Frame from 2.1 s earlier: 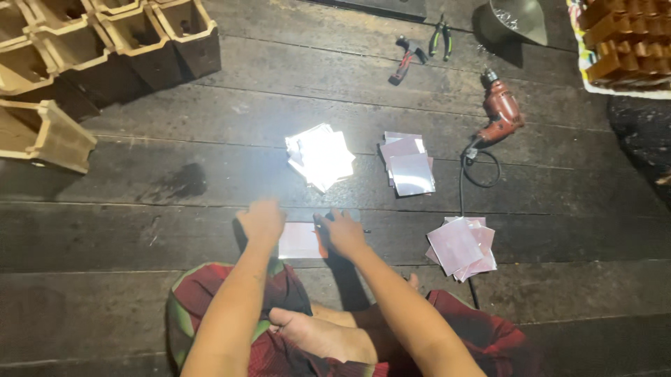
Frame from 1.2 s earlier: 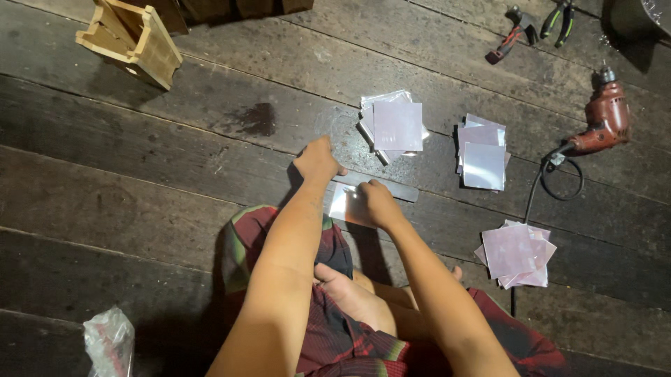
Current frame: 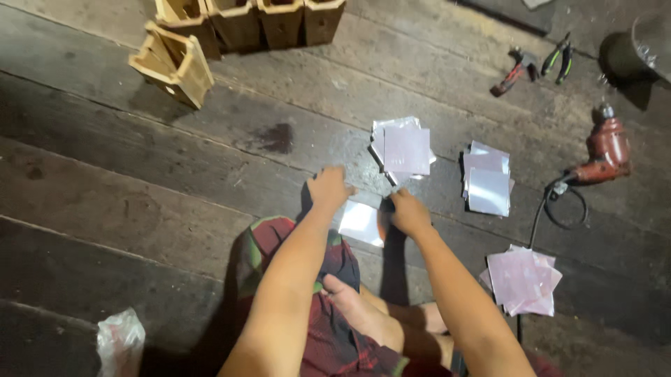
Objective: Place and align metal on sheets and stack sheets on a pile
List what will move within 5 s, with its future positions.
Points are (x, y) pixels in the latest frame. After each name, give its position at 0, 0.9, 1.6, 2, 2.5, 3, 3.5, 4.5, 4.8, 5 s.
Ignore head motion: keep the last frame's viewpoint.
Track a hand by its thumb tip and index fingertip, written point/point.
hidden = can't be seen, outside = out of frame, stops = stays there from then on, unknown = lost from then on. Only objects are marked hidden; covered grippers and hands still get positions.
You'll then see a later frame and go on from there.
flat metal ruler: (369, 200) (446, 225) (433, 225) (416, 218) (395, 217) (393, 208) (390, 207) (396, 207) (401, 208) (386, 205)
blue-handled cutter: hidden (461, 245) (452, 246) (434, 233) (406, 225) hidden hidden hidden hidden (394, 205)
pink reflective square sheet: (363, 220) (374, 219) (385, 226) (386, 225) (382, 225) stops
left hand: (354, 188)/(342, 179) (373, 257)/(374, 212) (384, 250)/(379, 209) (387, 243)/(378, 207) (375, 241)/(369, 202) (377, 239)/(368, 201) (373, 197)/(363, 190) (363, 195)/(358, 184) stops
right hand: (398, 214)/(391, 200) (442, 249)/(458, 242) (436, 250)/(449, 239) (424, 240)/(433, 224) (406, 231)/(406, 219) (406, 222)/(404, 212) (411, 226)/(405, 210) (400, 217)/(395, 219) (430, 228)/(430, 227) (389, 216)/(394, 198)

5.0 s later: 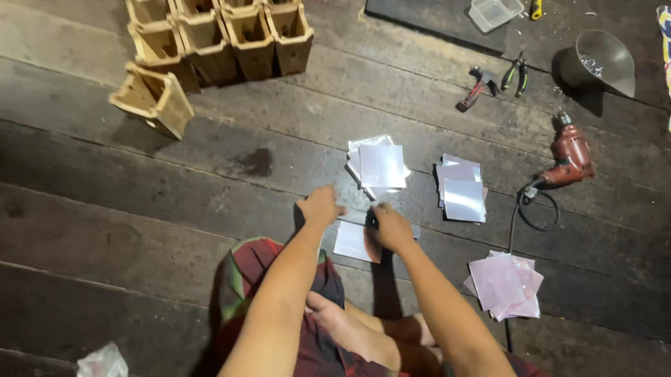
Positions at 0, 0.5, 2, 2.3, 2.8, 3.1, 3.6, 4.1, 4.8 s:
flat metal ruler: (363, 219) (432, 238) (424, 237) (417, 236) (375, 231) (366, 223) (364, 221) (374, 221) (377, 221)
blue-handled cutter: (372, 219) (441, 253) (437, 250) (430, 246) hidden hidden hidden (354, 229) (345, 222)
pink reflective square sheet: (358, 238) (365, 241) (372, 256) (362, 238) (359, 239) (356, 239) (350, 240) stops
left hand: (343, 211)/(334, 201) (353, 261)/(365, 223) (366, 279)/(367, 241) (356, 260)/(351, 223) (349, 258)/(345, 210) (348, 256)/(343, 212) (340, 222)/(339, 211) (331, 211)/(334, 206) (329, 209)/(333, 205)
right hand: (368, 230)/(372, 213) (424, 254)/(438, 248) (422, 249)/(435, 240) (417, 247)/(428, 238) (385, 245)/(381, 231) (376, 234)/(369, 219) (373, 227)/(366, 217) (363, 229)/(360, 231) (356, 222)/(354, 228)

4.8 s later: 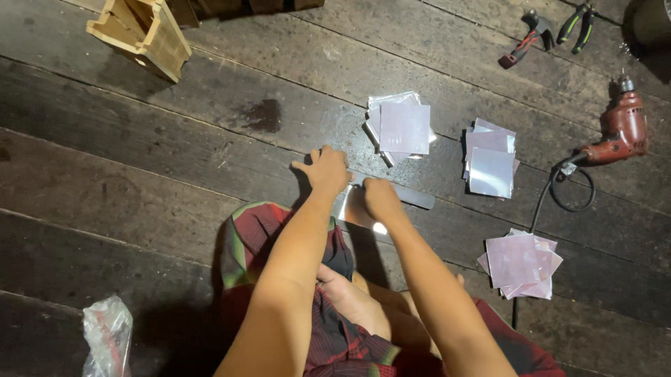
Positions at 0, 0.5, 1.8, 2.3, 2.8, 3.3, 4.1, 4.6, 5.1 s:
flat metal ruler: (394, 191) (395, 191) (470, 214) (448, 204) (436, 201) (415, 202) (392, 195) stops
blue-handled cutter: (358, 187) (358, 185) (481, 241) (464, 230) (453, 225) (436, 225) (405, 207) (444, 221) (446, 211)
pink reflective square sheet: (360, 207) (360, 207) (377, 209) (378, 217) (380, 211) stops
left hand: (341, 174)/(346, 169) (340, 170)/(346, 169) (368, 216)/(370, 186) (366, 242)/(369, 212) (381, 239)/(366, 198) (374, 231)/(367, 192) (371, 226)/(363, 188) stops
right hand: (370, 189)/(367, 195) (370, 186)/(367, 192) (461, 239)/(480, 236) (444, 230)/(461, 224) (438, 224)/(453, 221) (423, 229)/(437, 220) (399, 209)/(400, 197) (388, 230)/(400, 199) (400, 210)/(398, 197)

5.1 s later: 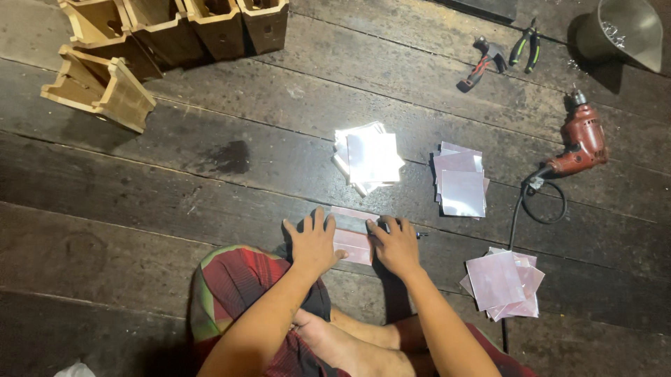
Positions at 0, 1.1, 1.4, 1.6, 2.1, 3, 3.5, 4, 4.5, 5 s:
flat metal ruler: (359, 225) (362, 219) (365, 219) (371, 224) (373, 222) (358, 218) (362, 219) (416, 224) (416, 232) (420, 242)
blue-handled cutter: (417, 235) (348, 226) (340, 225) (336, 220) (340, 220) (374, 226) (389, 223) (429, 257) (421, 274) (429, 295)
left hand: (344, 254)/(330, 218) (325, 211)/(324, 204) (321, 210)/(321, 204) (317, 211)/(320, 204) (323, 212)/(322, 203) (323, 212)/(321, 203) (325, 210)/(309, 195) (345, 256)/(327, 213) (345, 255)/(326, 210) (333, 245)/(345, 197)
right hand: (372, 238)/(369, 224) (359, 239)/(351, 220) (351, 224)/(344, 226) (344, 220)/(341, 226) (350, 222)/(345, 226) (375, 233)/(378, 230) (382, 234)/(388, 211) (419, 264)/(432, 256) (412, 277)/(423, 262) (419, 297)/(429, 281)

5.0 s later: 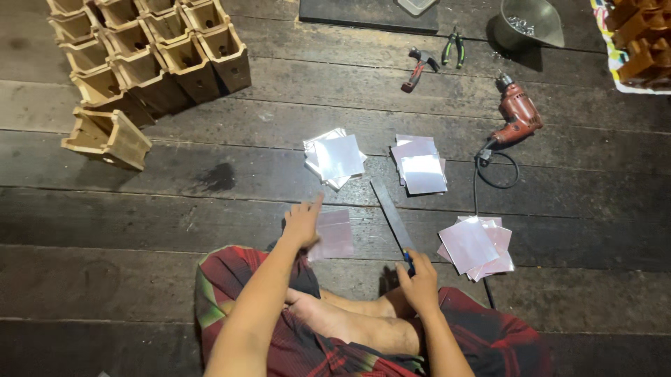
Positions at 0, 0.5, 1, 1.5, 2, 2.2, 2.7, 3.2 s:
flat metal ruler: (393, 219) (393, 219) (393, 219) (393, 219) (394, 218) (402, 209) (330, 218) (353, 228)
blue-handled cutter: (408, 261) (417, 257) (477, 271) (438, 242) (409, 239) (417, 233) (362, 232) (387, 250)
pink reflective square sheet: (330, 235) (364, 242) (438, 238) (495, 242) stops
pink reflective square sheet: (339, 157) (339, 157) (339, 157) (338, 156) (319, 158) (309, 187) (314, 230) (317, 225)
left hand: (319, 236)/(321, 192) (339, 227)/(330, 197) (382, 221)/(376, 197) (340, 171)/(311, 144) (317, 171)/(294, 146) (304, 201)/(287, 168) (308, 245)/(308, 217) (309, 237)/(313, 209)
right hand: (399, 264)/(406, 250) (402, 260)/(408, 247) (463, 259)/(474, 252) (415, 246)/(435, 233) (397, 247)/(405, 234) (402, 240)/(413, 236) (359, 242)/(357, 223) (382, 259)/(382, 242)

